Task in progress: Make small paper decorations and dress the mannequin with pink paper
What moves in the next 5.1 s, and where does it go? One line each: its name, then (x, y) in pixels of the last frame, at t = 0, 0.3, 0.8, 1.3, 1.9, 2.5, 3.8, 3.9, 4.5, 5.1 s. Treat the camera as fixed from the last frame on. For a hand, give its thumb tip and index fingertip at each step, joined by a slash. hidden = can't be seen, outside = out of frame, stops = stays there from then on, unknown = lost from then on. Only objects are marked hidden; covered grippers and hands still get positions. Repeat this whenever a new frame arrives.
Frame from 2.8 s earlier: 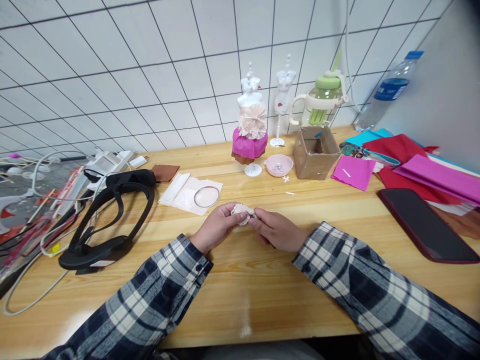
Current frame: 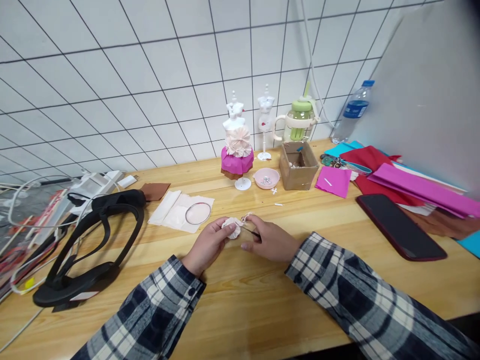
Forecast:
small black thread snips: (252, 233) (248, 226) (256, 215) (262, 212) (254, 223) (255, 224) (244, 228) stops
pale pink paper trimmings: (245, 219) (246, 219) (253, 212) (254, 200) stops
right hand: (242, 247)/(243, 222) (243, 229)/(244, 225) (252, 216)/(254, 217) (255, 216)/(253, 195) (242, 233)/(243, 232) (244, 230)/(248, 233) (245, 224)/(247, 238) (245, 224)/(245, 237) (243, 228)/(247, 239) (243, 229)/(248, 240)

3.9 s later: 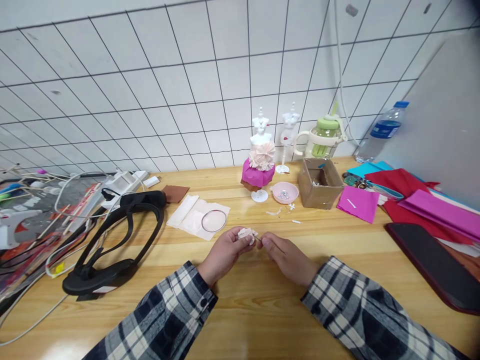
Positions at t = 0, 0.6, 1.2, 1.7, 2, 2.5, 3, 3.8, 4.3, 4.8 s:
pale pink pleated paper flower: (247, 236) (246, 236) (248, 238) (247, 238) (249, 241) stops
small black thread snips: (259, 239) (258, 239) (258, 240) (259, 240) (258, 242) (259, 242) (260, 244) (264, 246) (260, 242) (267, 232)
left hand: (254, 237)/(254, 237) (252, 234)/(252, 238) (255, 237)/(252, 241) (255, 236)/(252, 241) (257, 241)/(254, 245) (257, 242)/(255, 245) (259, 244)/(256, 245) (259, 248)/(256, 252) (259, 246)/(257, 250) (258, 244)/(259, 244)
right hand: (263, 237)/(261, 251) (260, 241)/(263, 253) (260, 242)/(264, 255) (262, 242)/(265, 254) (261, 243)/(262, 254) (259, 244)/(262, 253) (260, 246)/(262, 254) (260, 246)/(264, 255) (259, 246)/(261, 253) (266, 235)/(265, 241)

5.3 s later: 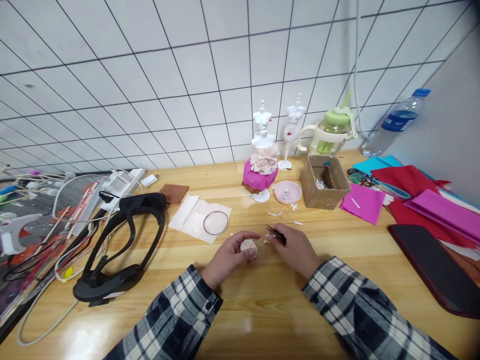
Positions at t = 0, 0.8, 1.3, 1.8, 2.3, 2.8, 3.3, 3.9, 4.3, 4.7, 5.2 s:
pale pink pleated paper flower: (249, 248) (242, 233) (203, 223) (214, 225) (215, 224) (212, 222) (217, 227) (209, 224) (232, 235) (238, 236) (258, 243)
small black thread snips: (277, 235) (303, 222) (228, 263) (273, 228) (261, 233) (239, 244) (286, 224) (265, 228) (302, 229) (309, 225) (284, 235)
pale pink paper trimmings: (276, 213) (276, 213) (276, 213) (286, 210) (288, 216) (300, 211) (300, 211) (300, 211) (301, 210) (301, 209) (308, 212)
left hand: (258, 251)/(259, 238) (248, 237)/(242, 228) (208, 225)/(201, 217) (217, 228)/(211, 221) (218, 226)/(214, 220) (215, 224)/(210, 220) (221, 228)/(215, 223) (214, 226)/(208, 221) (236, 237)/(226, 223) (241, 242)/(233, 229) (263, 249)/(255, 232)
right hand: (269, 237)/(268, 237) (307, 226)/(298, 208) (236, 260)/(224, 257) (276, 229)/(265, 221) (269, 232)/(256, 225) (247, 243)/(234, 237) (295, 227)/(282, 217) (272, 227)/(260, 220) (307, 230)/(292, 222) (309, 228)/(299, 219) (268, 239)/(270, 241)

